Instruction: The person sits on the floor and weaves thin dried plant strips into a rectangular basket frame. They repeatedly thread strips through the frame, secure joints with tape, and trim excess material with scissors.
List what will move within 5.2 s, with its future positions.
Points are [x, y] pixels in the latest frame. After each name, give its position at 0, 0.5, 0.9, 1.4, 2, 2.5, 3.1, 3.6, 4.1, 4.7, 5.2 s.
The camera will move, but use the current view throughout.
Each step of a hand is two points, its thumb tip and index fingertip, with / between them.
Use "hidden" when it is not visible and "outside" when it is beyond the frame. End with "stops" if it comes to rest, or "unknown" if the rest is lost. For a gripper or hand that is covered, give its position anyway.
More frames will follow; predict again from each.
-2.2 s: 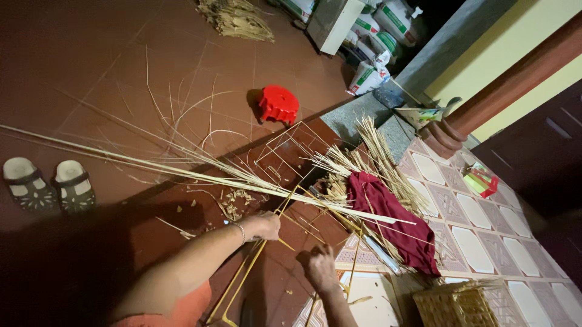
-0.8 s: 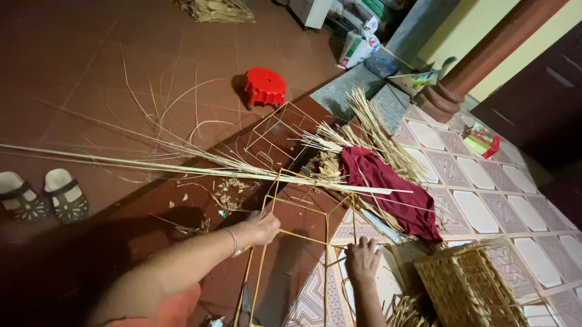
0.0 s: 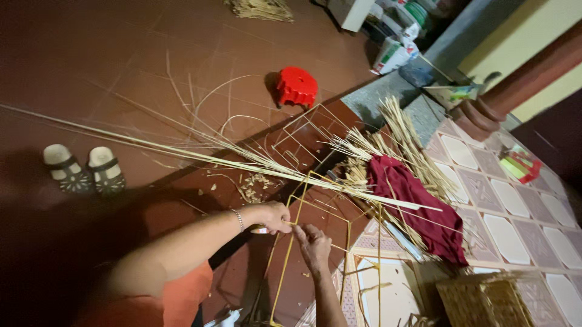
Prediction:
yellow rectangular wire basket frame: [323, 254] [321, 254] [322, 259] [326, 259] [331, 261] stops
roll of yellow tape: [261, 228] [262, 235] [263, 241] [291, 221] [357, 254] [337, 237] [296, 221] [292, 222] [292, 219] [292, 215] [295, 231]
left hand: [289, 231]/[282, 229] [287, 227]/[279, 221] [280, 229]/[282, 232] [299, 221]/[280, 228] [367, 244]/[368, 252] [357, 239]/[348, 235] [318, 232]/[311, 208] [317, 230]/[307, 209] [319, 227]/[318, 223] [325, 225]/[325, 221] [330, 236]/[323, 231]
right hand: [296, 229]/[298, 228] [295, 225]/[298, 228] [293, 225]/[297, 227] [318, 219]/[317, 224] [381, 263]/[372, 260] [375, 262]/[368, 265] [376, 264]/[370, 268] [377, 264]/[370, 267] [374, 265]/[378, 264] [348, 245]/[346, 246] [371, 254]/[366, 256]

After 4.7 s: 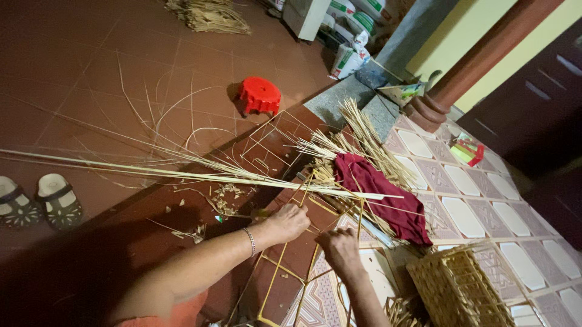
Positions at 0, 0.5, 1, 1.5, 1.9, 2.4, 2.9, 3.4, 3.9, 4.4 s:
yellow rectangular wire basket frame: [305, 259] [307, 260] [306, 258] [311, 245] [306, 253] [306, 245] [314, 239] [313, 232] stops
roll of yellow tape: [265, 219] [268, 233] [278, 240] [277, 243] [272, 249] [267, 251] [276, 251] [271, 252] [273, 252] [279, 255]
left hand: [298, 224]/[298, 220] [303, 233]/[296, 229] [302, 230]/[297, 229] [304, 226]/[294, 228] [298, 234]/[288, 237] [297, 235]/[286, 235] [296, 229]/[290, 233] [292, 230]/[284, 235] [292, 228]/[286, 234] [295, 229]/[286, 231]
right hand: [321, 239]/[319, 240] [342, 244]/[339, 247] [347, 254]/[350, 255] [350, 230]/[353, 215] [351, 248]/[355, 253] [369, 314]/[364, 315] [391, 300]/[399, 295] [379, 325]/[368, 307] [383, 319]/[367, 320] outside

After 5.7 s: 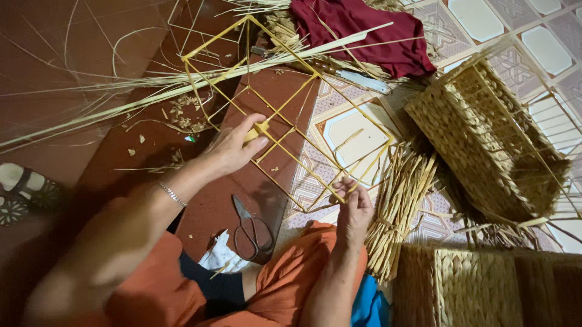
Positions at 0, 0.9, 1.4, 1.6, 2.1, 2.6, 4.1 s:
yellow rectangular wire basket frame: [286, 116] [286, 115] [292, 116] [293, 115] [292, 115] [293, 116] [305, 137]
roll of yellow tape: [256, 134] [257, 137] [257, 137] [257, 137] [257, 137] [267, 131] [286, 172]
left hand: [266, 140]/[263, 117] [344, 198]/[343, 195] [340, 198]/[334, 192] [347, 190]/[341, 192] [330, 181]/[331, 183] [285, 119]/[285, 118] [300, 139]/[286, 148]
right hand: [355, 190]/[347, 181] [345, 183]/[347, 180] [343, 180]/[341, 179] [343, 180]/[338, 179] [346, 180]/[340, 177] [345, 178]/[338, 177] [394, 188]/[374, 176]

